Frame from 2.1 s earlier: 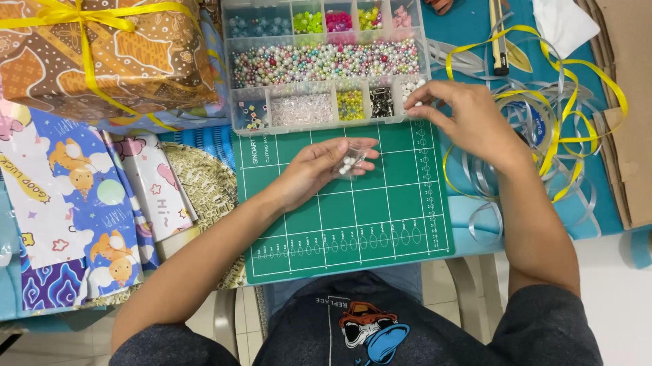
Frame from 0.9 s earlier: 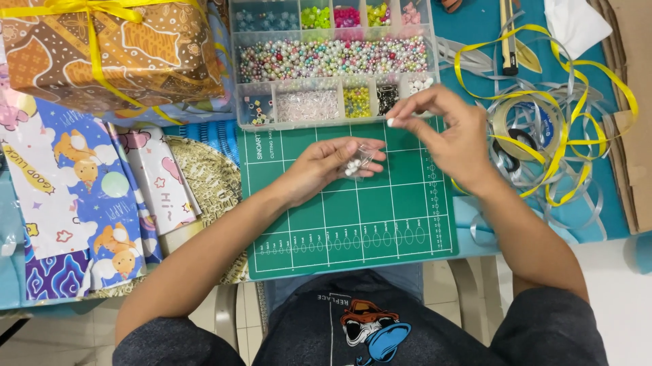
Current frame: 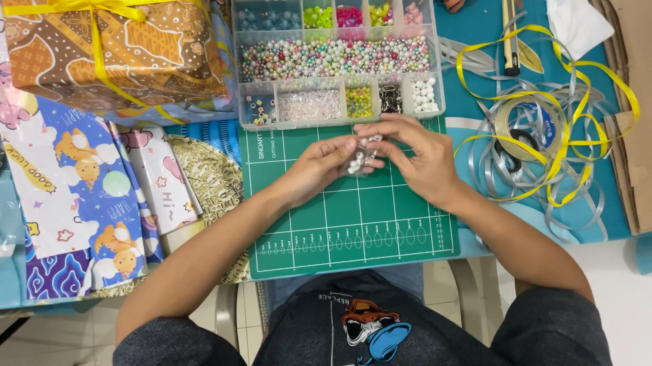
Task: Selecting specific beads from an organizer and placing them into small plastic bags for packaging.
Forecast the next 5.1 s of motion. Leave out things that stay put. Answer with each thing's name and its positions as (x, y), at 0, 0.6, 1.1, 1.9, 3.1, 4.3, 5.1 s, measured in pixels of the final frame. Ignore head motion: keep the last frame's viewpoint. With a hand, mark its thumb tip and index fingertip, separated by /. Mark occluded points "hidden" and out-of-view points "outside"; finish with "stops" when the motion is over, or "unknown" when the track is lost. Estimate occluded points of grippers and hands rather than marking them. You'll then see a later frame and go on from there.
small clear zip bag of white beads: (359, 161) (360, 158) (361, 153) (375, 157) (368, 170) (361, 165) (361, 166)
left hand: (355, 140)/(377, 143) (354, 138)/(378, 142) (355, 141)/(379, 140) (377, 176)/(370, 164) (364, 150)/(383, 152) (360, 149)/(388, 149) (360, 150)/(388, 148)
right hand: (371, 143)/(363, 132) (370, 143)/(363, 133) (371, 145)/(374, 144) (378, 135)/(377, 134) (375, 148)/(374, 151) (429, 104)/(417, 99) (420, 108)/(418, 107)

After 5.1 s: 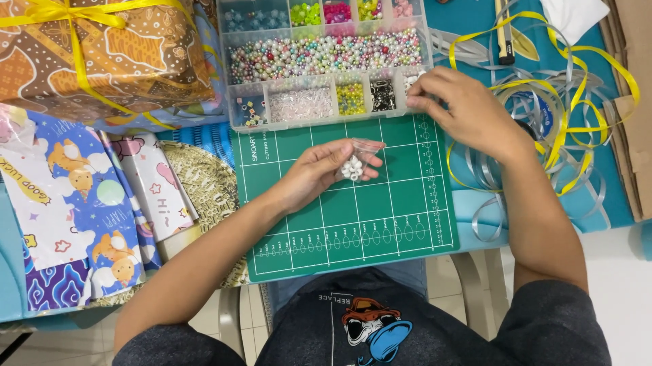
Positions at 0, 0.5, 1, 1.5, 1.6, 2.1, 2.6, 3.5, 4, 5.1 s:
small clear zip bag of white beads: (354, 165) (352, 165) (353, 164) (353, 165) (353, 165) (355, 164) (356, 165) (355, 162) (356, 162) (339, 148)
pinch of white beads: hidden hidden hidden hidden (419, 95) (416, 93) (367, 147) (364, 141) (371, 142) hidden
left hand: (351, 149)/(380, 145) (350, 150)/(379, 147) (352, 148)/(380, 146) (351, 149)/(380, 148) (351, 148)/(380, 147) (354, 152)/(380, 147) (357, 151)/(376, 145) (352, 147)/(375, 142) (354, 148)/(375, 144) (328, 129)/(354, 122)
right hand: (412, 103)/(410, 102) (423, 95)/(414, 88) (419, 102)/(411, 99) (411, 103)/(409, 102) (413, 104)/(409, 100) (414, 95)/(416, 91) (368, 145)/(365, 138) (375, 139)/(365, 132) (372, 142)/(362, 134) (383, 142)/(380, 130)

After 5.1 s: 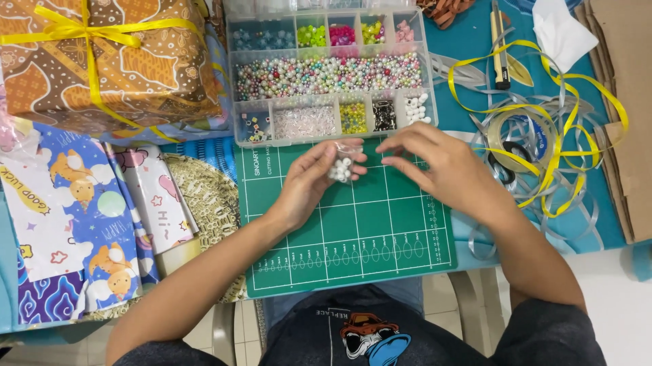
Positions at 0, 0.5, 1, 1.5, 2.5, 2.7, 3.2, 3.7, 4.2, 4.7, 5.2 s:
small clear zip bag of white beads: (341, 166) (342, 160) (356, 174) (362, 170) (366, 176) (367, 178) (386, 179) (394, 172) stops
left hand: (331, 147)/(356, 141) (332, 144)/(355, 139) (354, 163)/(372, 157) (369, 185)/(381, 173) (372, 193)/(374, 178) (374, 195)/(372, 185) (346, 167)/(364, 153) (337, 161)/(356, 153) (347, 167)/(355, 157) (350, 168)/(359, 159) (354, 173)/(361, 163)
right hand: (384, 162)/(382, 150) (371, 166)/(372, 165) (365, 165)/(364, 161) (377, 161)/(380, 155) (375, 168)/(373, 145) (375, 165)/(376, 144) (390, 164)/(384, 144) (390, 145)/(392, 139) outside (268, 8)/outside outside

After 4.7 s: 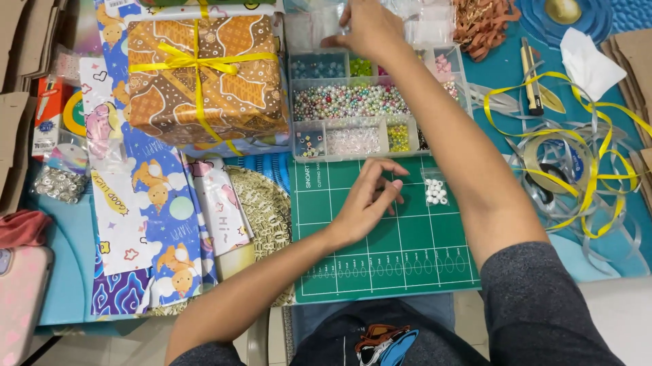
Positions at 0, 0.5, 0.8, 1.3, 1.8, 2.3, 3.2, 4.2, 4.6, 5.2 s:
small empty clear zip bag: hidden hidden (391, 46) (395, 172) (404, 176) (400, 179) (397, 195) (413, 174) stops
left hand: (399, 183)/(406, 176) (402, 188)/(407, 179) (391, 178)/(391, 175) (411, 183)/(401, 155) (412, 191)/(396, 174) (406, 181)/(399, 179) (413, 199)/(404, 186) (415, 193)/(410, 168) (408, 186)/(400, 159) (405, 185)/(396, 159)
right hand: (320, 45)/(346, 29) (343, 26)/(350, 29) (382, 29)/(373, 30) (413, 177)/(402, 177) (402, 193)/(404, 189) (402, 199)/(410, 163) (415, 192)/(419, 177) (413, 194)/(428, 167) stops

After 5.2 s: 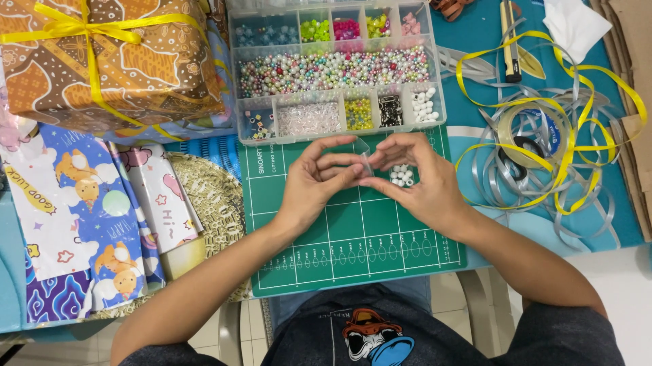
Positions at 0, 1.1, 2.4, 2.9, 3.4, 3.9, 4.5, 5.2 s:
small empty clear zip bag: (365, 159) (352, 166) (359, 163) (356, 171) (355, 171) (354, 169) (359, 168) (360, 172)
left hand: (361, 168)/(353, 139) (365, 176)/(338, 155) (364, 178)/(345, 151) (368, 178)/(330, 160) (371, 180)/(335, 159) (370, 178)/(336, 156) (371, 184)/(344, 158) (367, 177)/(345, 162)
right hand: (366, 180)/(382, 147) (367, 187)/(376, 150) (366, 184)/(371, 155) (363, 194)/(368, 158) (367, 189)/(363, 149) (372, 186)/(360, 148) (377, 179)/(373, 161) (376, 177)/(366, 172)

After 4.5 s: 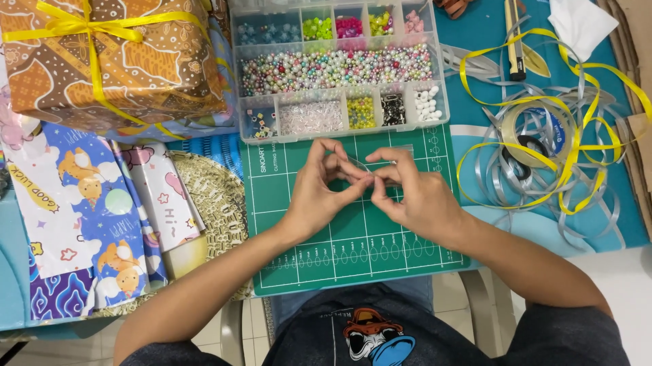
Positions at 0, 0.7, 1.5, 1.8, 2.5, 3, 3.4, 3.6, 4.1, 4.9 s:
small empty clear zip bag: (362, 168) (362, 171) (361, 158) (363, 163) (355, 156) (358, 186) (357, 186) (356, 187) (359, 185) (355, 176)
left hand: (374, 184)/(346, 158) (370, 177)/(347, 161) (366, 182)/(356, 194) (364, 185)/(353, 198) (354, 174)/(356, 197) (339, 148)/(346, 149) (358, 169)/(383, 175) (360, 172)/(383, 176) (359, 169)/(382, 169) (353, 160)/(382, 164)
right hand: (379, 179)/(375, 160) (378, 176)/(368, 172) (373, 178)/(383, 182) (371, 180)/(383, 186) (376, 179)/(368, 171) (367, 187)/(363, 191) (368, 176)/(362, 182) (365, 180)/(363, 184) (365, 174)/(375, 176) (340, 33)/(346, 29)

